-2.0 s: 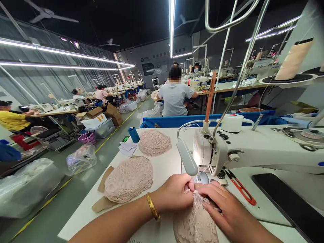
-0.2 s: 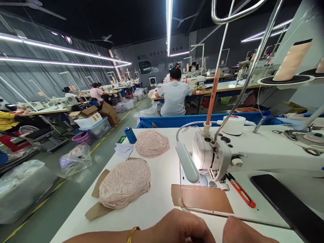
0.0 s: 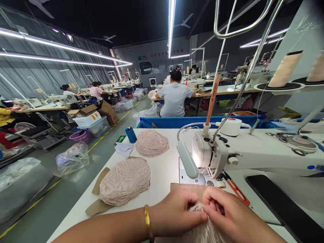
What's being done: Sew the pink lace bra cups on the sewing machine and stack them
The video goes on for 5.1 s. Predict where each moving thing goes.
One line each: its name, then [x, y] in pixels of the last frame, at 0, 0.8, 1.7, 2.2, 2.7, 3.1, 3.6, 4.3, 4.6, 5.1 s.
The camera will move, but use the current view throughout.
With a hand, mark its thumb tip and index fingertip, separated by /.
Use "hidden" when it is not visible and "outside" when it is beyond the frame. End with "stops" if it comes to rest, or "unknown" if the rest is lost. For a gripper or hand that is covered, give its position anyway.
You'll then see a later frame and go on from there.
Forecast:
pink lace bra cup: [202, 228] [201, 216] [204, 211] [199, 206] [202, 189] [199, 186] [202, 184] [201, 194] [201, 195] [202, 192]
left hand: [207, 223]/[194, 222] [199, 197]/[193, 200] [204, 202]/[197, 190] [197, 227]/[188, 204] unknown
right hand: [206, 202]/[211, 211] [206, 198]/[196, 190] [207, 192]/[200, 181] [205, 219]/[202, 201] [211, 191]/[204, 189] [210, 186]/[205, 185] [210, 182]/[202, 180] [207, 202]/[210, 211] [206, 208]/[210, 216] [206, 197]/[204, 201]

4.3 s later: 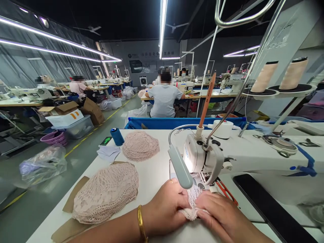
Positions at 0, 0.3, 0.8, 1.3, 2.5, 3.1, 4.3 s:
pink lace bra cup: [192, 201] [192, 201] [192, 197] [192, 193] [192, 195] [190, 193] [195, 183]
left hand: [193, 213]/[188, 217] [189, 216]/[187, 220] [185, 205]/[185, 208] [187, 193]/[191, 197] [187, 213]/[183, 216] [184, 200]/[180, 202] [184, 188]/[184, 192]
right hand: [198, 210]/[202, 219] [197, 216]/[201, 224] [197, 203]/[195, 207] [197, 201]/[187, 190] [198, 216]/[197, 217] [200, 204]/[192, 199] [200, 194]/[191, 188]

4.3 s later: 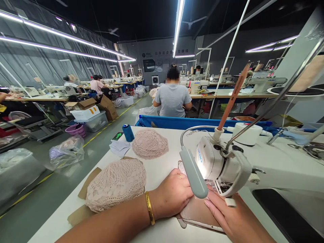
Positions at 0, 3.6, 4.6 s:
pink lace bra cup: [207, 189] [202, 212] [198, 198]
left hand: [193, 193]/[193, 196] [197, 216]/[190, 208] unknown
right hand: [211, 202]/[201, 194] [219, 213]/[204, 203] [217, 213]/[201, 206]

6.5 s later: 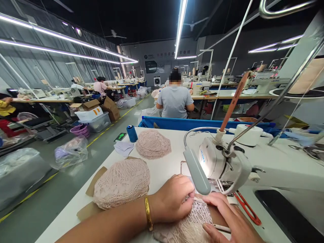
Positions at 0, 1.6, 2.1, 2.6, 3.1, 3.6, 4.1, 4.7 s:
pink lace bra cup: [192, 223] [201, 224] [204, 212] [211, 234] [212, 226] [209, 223] [211, 218] [212, 219]
left hand: [191, 199]/[189, 200] [200, 205]/[198, 208] [211, 222]/[205, 215] outside/[193, 232] [207, 225]/[196, 215] [210, 229]/[199, 210] [212, 223]/[201, 205] [210, 222]/[201, 202]
right hand: [205, 224]/[200, 204] [213, 213]/[205, 204] unknown

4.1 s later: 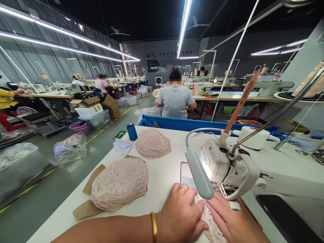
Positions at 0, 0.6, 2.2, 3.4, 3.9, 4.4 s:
pink lace bra cup: [211, 221] [211, 223] [215, 217] [211, 206] [212, 206] [217, 220]
red thread snips: hidden hidden [231, 210] [211, 213] [209, 211] [248, 221]
left hand: [211, 227]/[200, 208] [209, 226]/[201, 205] [193, 202]/[196, 203] [200, 193]/[191, 196] [200, 194]/[191, 194] [202, 200]/[192, 205]
right hand: [212, 206]/[202, 193] [213, 203]/[204, 191] [217, 200]/[212, 199] [217, 221]/[216, 224] [215, 218]/[214, 222] [237, 230]/[237, 204]

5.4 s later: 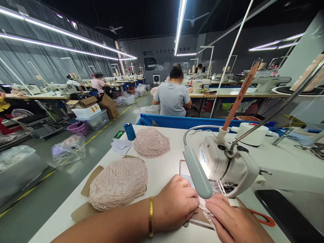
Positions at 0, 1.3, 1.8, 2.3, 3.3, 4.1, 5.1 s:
pink lace bra cup: [206, 207] [205, 203] [204, 198] [208, 192] [197, 197] [193, 190] [185, 174]
left hand: [199, 210]/[192, 207] [196, 200]/[191, 203] [192, 187]/[194, 189] [187, 186]/[184, 186] [198, 220]/[192, 218] [196, 213]/[191, 216] [196, 198]/[192, 200]
right hand: [219, 214]/[208, 209] [215, 209]/[202, 198] [212, 206]/[200, 193] [232, 201]/[228, 189] [221, 213]/[205, 207] [221, 217]/[205, 211] [215, 205]/[201, 188]

